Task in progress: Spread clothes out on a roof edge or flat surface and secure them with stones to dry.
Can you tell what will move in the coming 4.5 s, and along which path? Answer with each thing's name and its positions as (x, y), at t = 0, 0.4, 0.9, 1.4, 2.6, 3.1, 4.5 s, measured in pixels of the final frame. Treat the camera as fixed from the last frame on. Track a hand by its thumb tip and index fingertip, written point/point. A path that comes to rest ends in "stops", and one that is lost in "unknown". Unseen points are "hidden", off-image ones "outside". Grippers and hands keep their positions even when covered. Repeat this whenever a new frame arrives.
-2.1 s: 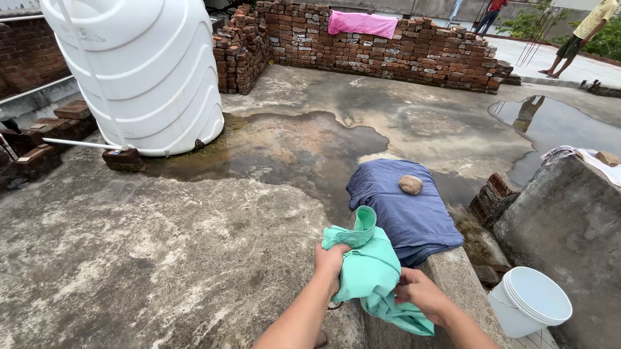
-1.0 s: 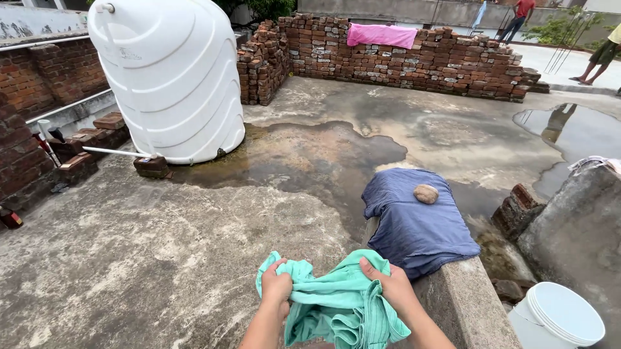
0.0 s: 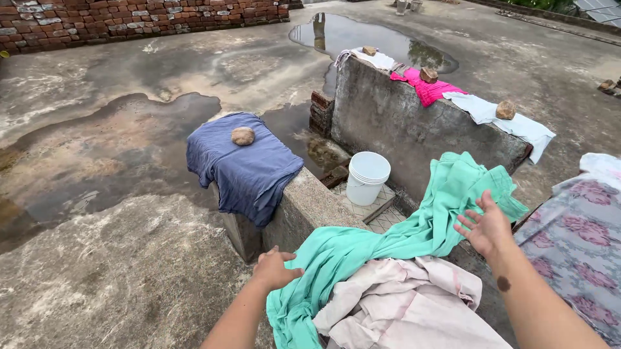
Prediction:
mint green garment: (374, 242) (334, 245) stops
pale pink cloth: (408, 305) (420, 302) (420, 293) (391, 274) (414, 274) (406, 212) (406, 212)
left hand: (303, 275)/(293, 256) outside/(386, 275) (382, 278)/(376, 259) (369, 306)/(372, 294) (368, 280)/(335, 262) (259, 237)/(232, 223) (212, 100)/(211, 88)
right hand: (487, 191)/(476, 201) (474, 348)/(425, 269) (455, 259)/(448, 246) (413, 296)/(423, 271) (406, 251)/(399, 233) (300, 211)/(309, 188) (237, 115)/(252, 103)

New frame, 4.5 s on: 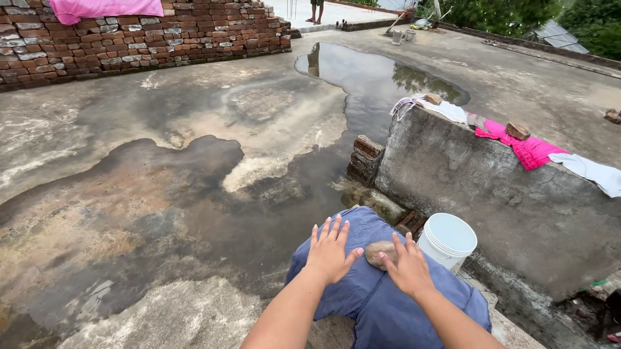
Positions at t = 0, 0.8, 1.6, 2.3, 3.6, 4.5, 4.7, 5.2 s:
navy blue shorts: (388, 291) (388, 291) (388, 291) (405, 288) (359, 239) (261, 200) (267, 203) (274, 216)
round tan stone: (379, 254) (377, 250) (498, 286) (486, 264) stops
left hand: (361, 249)/(346, 220) (380, 240)/(385, 224) (449, 270)/(447, 247) (377, 226)/(379, 203) (323, 215)/(323, 204) (220, 164)/(220, 146) (216, 164)/(231, 149) (210, 173)/(215, 174)
right hand: (381, 255)/(395, 232) (372, 271)/(384, 243) (482, 319)/(506, 300) (458, 281)/(485, 288) (356, 189)/(352, 186) (318, 173)/(312, 167) (330, 173)/(328, 167) (341, 181)/(344, 181)

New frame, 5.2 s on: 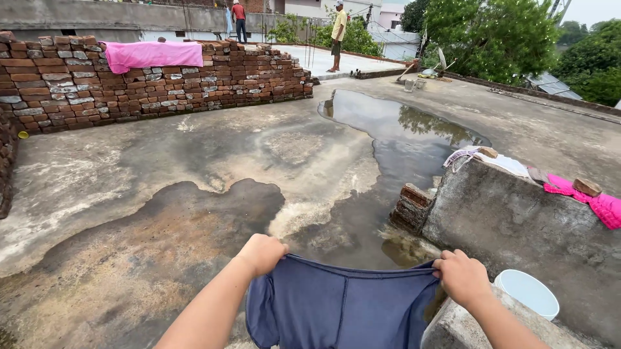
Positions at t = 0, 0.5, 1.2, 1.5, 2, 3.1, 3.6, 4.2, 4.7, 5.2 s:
navy blue shorts: (344, 305) (346, 294) (364, 307) (372, 326) (437, 335) outside outside outside outside outside
left hand: (276, 255)/(282, 255) (282, 237)/(287, 235) (307, 230)/(315, 224) (387, 241)/(400, 227) (476, 267)/(473, 225) (515, 254)/(520, 250) (497, 299)/(528, 282) (500, 251)/(520, 244) (489, 286)/(494, 260) outside
right hand: (436, 273)/(437, 272) (444, 266)/(443, 263) (469, 291)/(482, 268) (440, 311)/(450, 275) (475, 259)/(479, 254) outside outside outside outside outside

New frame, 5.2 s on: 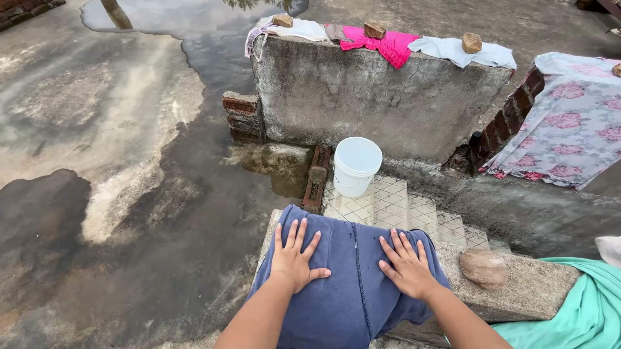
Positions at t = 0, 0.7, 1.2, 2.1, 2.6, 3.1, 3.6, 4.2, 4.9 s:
navy blue shorts: (349, 276) (350, 274) (358, 274) (364, 280) (369, 281) (366, 288) stops
round tan stone: (483, 269) (483, 269) (483, 269) (483, 269) (483, 269) (483, 269) (488, 270) (491, 271) (375, 276)
left hand: (331, 273)/(317, 232) (324, 263)/(308, 242) (326, 260)/(310, 240) (333, 267)/(291, 233) (322, 256)/(281, 214) (363, 268)/(343, 238) (369, 286)/(337, 239) (367, 281)/(336, 235) (362, 303)/(322, 229)
right hand: (381, 262)/(381, 238) (443, 252)/(445, 246) (444, 228)/(447, 232) (335, 259)/(346, 229) (337, 261)/(348, 230) (368, 261)/(361, 231) (445, 258)/(444, 233) (480, 275)/(464, 248) (362, 275)/(348, 243)

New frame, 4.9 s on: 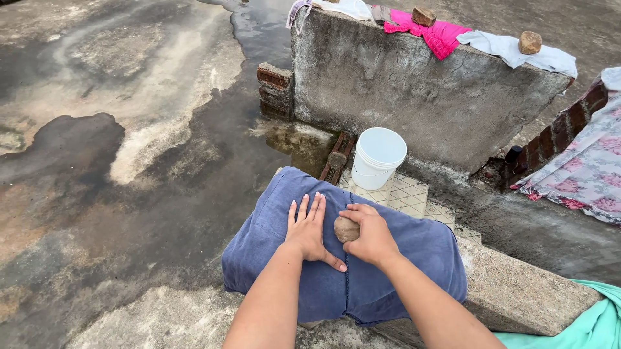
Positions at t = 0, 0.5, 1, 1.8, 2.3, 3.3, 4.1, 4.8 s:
round tan stone: (346, 229) (347, 226) (344, 220) (353, 212) (353, 212) (353, 212) hidden hidden
left hand: (342, 274)/(319, 196) (340, 273)/(315, 196) (340, 265)/(311, 200) (344, 261)/(297, 209) (336, 259)/(288, 206) (278, 232)/(250, 196) (113, 154)/(84, 120) (89, 65)/(68, 42)
right hand: (349, 248)/(342, 214) (338, 245)/(370, 204) (341, 244)/(365, 199) (387, 241)/(381, 221) (398, 242)/(407, 217) (355, 211)/(360, 184) (152, 131)/(157, 107) (122, 73)/(129, 61)

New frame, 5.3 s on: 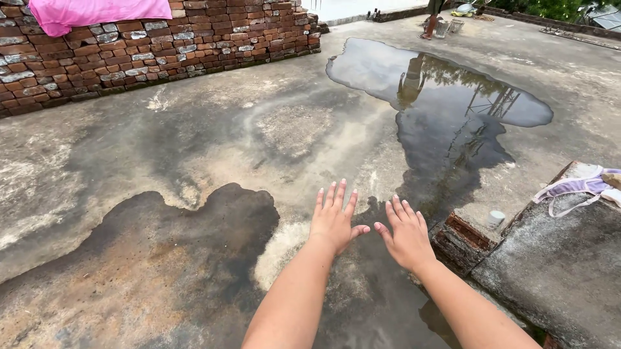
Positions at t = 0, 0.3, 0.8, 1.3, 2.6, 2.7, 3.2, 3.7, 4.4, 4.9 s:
left hand: (371, 228)/(355, 189) (359, 192)/(345, 162) (382, 143)/(374, 122) (415, 102)/(410, 88) (507, 59)/(512, 51) (518, 59)/(523, 52) (559, 69)/(571, 64) (588, 84)/(610, 83) outside outside
right hand: (377, 225)/(388, 202) (375, 194)/(385, 175) (389, 144)/(398, 130) (434, 109)/(443, 102) (518, 62)/(534, 58) (528, 63)/(544, 60) (569, 77)/(587, 77) (597, 96)/(618, 96) outside outside

